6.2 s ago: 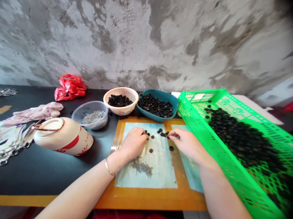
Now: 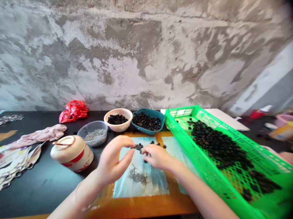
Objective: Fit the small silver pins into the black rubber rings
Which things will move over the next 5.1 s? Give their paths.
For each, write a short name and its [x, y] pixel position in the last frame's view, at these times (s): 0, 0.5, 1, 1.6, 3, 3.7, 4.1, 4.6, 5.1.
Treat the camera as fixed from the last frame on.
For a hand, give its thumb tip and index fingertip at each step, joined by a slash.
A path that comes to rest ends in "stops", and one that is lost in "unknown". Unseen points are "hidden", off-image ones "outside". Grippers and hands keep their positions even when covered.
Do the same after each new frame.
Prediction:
small black rubber disc: hidden [141, 151] [144, 158] [144, 157] [145, 150] [144, 149] hidden hidden hidden
small silver pin: hidden hidden [147, 157] [146, 157] [146, 150] hidden hidden hidden hidden
left hand: [134, 146]/[136, 141] [140, 151]/[142, 151] [145, 160]/[147, 158] [144, 158]/[146, 158] [146, 150]/[144, 148] [145, 150]/[143, 148] [145, 150]/[144, 149] [146, 150]/[144, 149] [146, 149]/[145, 151]
right hand: [143, 159]/[142, 156] [142, 162]/[142, 163] [149, 157]/[147, 158] [147, 157]/[146, 153] [152, 153]/[150, 150] [147, 152]/[146, 148] [147, 152]/[146, 148] [147, 152]/[146, 148] [146, 156]/[146, 152]

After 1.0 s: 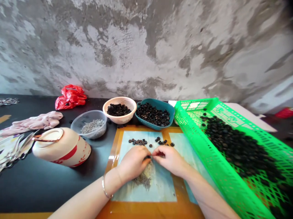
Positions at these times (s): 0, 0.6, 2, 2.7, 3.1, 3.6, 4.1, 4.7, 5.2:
black rubber ring: hidden hidden [156, 150] [154, 151] [153, 151] [153, 151] [151, 154] [152, 158] [153, 157]
small black rubber disc: [148, 157] [148, 157] [150, 150] [150, 150] hidden hidden hidden hidden hidden
small silver pin: [152, 156] [150, 157] [152, 150] hidden hidden hidden hidden hidden hidden
left hand: [149, 159]/[151, 157] [148, 158]/[151, 158] [152, 151]/[149, 148] [151, 151]/[149, 148] [151, 151]/[149, 149] [152, 152]/[150, 149] [152, 151]/[151, 152] [152, 152]/[151, 157] [151, 154]/[154, 154]
right hand: [154, 157]/[152, 158] [152, 157]/[151, 152] [157, 153]/[155, 149] [153, 153]/[152, 148] [153, 153]/[152, 148] [153, 153]/[151, 149] [151, 158]/[151, 152] [151, 160]/[154, 158] [153, 160]/[155, 156]

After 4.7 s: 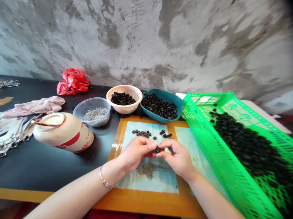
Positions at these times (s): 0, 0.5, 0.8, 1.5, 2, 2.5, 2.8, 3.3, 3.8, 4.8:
black rubber ring: [158, 150] [160, 150] [159, 151] [159, 153] [160, 152] [167, 147] hidden hidden hidden hidden
left hand: [159, 144]/[157, 150] [158, 147]/[161, 147] [159, 148]/[162, 149] [158, 149]/[157, 150] [164, 161]/[164, 148] [160, 152]/[159, 138] [145, 132]/[145, 128] [150, 142]/[151, 141] unknown
right hand: [157, 153]/[159, 151] [159, 152]/[162, 149] [159, 154]/[162, 150] [157, 155]/[155, 146] [158, 153]/[157, 151] [169, 148]/[162, 144] [272, 134]/[231, 119] [149, 165]/[147, 166] [150, 165]/[147, 166] [157, 146]/[157, 148]

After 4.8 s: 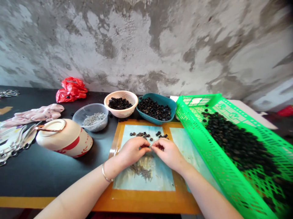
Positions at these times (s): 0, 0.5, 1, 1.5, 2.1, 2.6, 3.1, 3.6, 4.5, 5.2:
black rubber ring: hidden hidden [161, 150] [141, 149] [145, 150] [149, 151] [153, 141] [152, 144] stops
small black rubber disc: [149, 147] [150, 144] [151, 145] [145, 137] hidden hidden [146, 137] [150, 142] hidden hidden
small silver pin: [151, 147] [152, 147] [152, 146] hidden hidden hidden [148, 139] hidden hidden hidden
left hand: [150, 149]/[150, 148] [152, 147]/[150, 143] [153, 146]/[151, 143] [147, 137]/[145, 134] [138, 129]/[136, 127] [140, 131]/[139, 129] [148, 139]/[144, 135] [151, 144]/[148, 141] [151, 147]/[150, 143] [151, 146]/[150, 144]
right hand: [153, 147]/[153, 149] [160, 142]/[159, 140] [164, 149]/[164, 150] [148, 153]/[146, 144] [136, 153]/[134, 149] [149, 154]/[148, 150] [153, 144]/[151, 139] [153, 147]/[152, 141] [154, 148]/[152, 143] [152, 151]/[151, 144]

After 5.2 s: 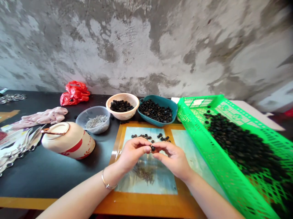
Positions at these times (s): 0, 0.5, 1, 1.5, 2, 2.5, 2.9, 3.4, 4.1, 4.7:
black rubber ring: [153, 148] [154, 154] [153, 158] [153, 159] [154, 159] [156, 157] [156, 158] hidden hidden hidden
small black rubber disc: hidden hidden hidden hidden hidden hidden hidden hidden [138, 138] [143, 145]
left hand: [152, 148]/[151, 146] [154, 151]/[152, 153] [154, 152]/[150, 156] [155, 154]/[151, 158] [155, 154]/[154, 156] [162, 170]/[162, 155] [163, 168]/[159, 156] [143, 136]/[144, 134] [138, 140]/[140, 136] [143, 147]/[146, 144]
right hand: [153, 154]/[152, 146] [154, 157]/[153, 149] [154, 162]/[147, 149] [153, 163]/[149, 153] [153, 162]/[151, 157] [154, 162]/[158, 160] [155, 161]/[156, 159] [240, 133]/[210, 123] [137, 161]/[137, 160] [151, 159]/[150, 160]

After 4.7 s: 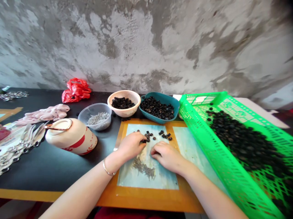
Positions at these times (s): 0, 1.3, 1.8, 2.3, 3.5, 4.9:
black rubber ring: [169, 135] [169, 135] [169, 135] [180, 133] [158, 141] [158, 145]
small black rubber disc: [144, 141] [151, 144] [153, 145] hidden [153, 141] hidden
small silver pin: [151, 155] [153, 144] [154, 146] hidden [154, 142] hidden
left hand: [144, 143]/[147, 140] [154, 145]/[152, 141] [153, 147]/[152, 146] [155, 143]/[151, 139] [154, 141]/[151, 138] [156, 146]/[155, 143]
right hand: [152, 155]/[152, 156] [156, 144]/[153, 138] [155, 145]/[153, 141] [172, 133]/[170, 129] [157, 144]/[156, 138] [156, 149]/[157, 144]

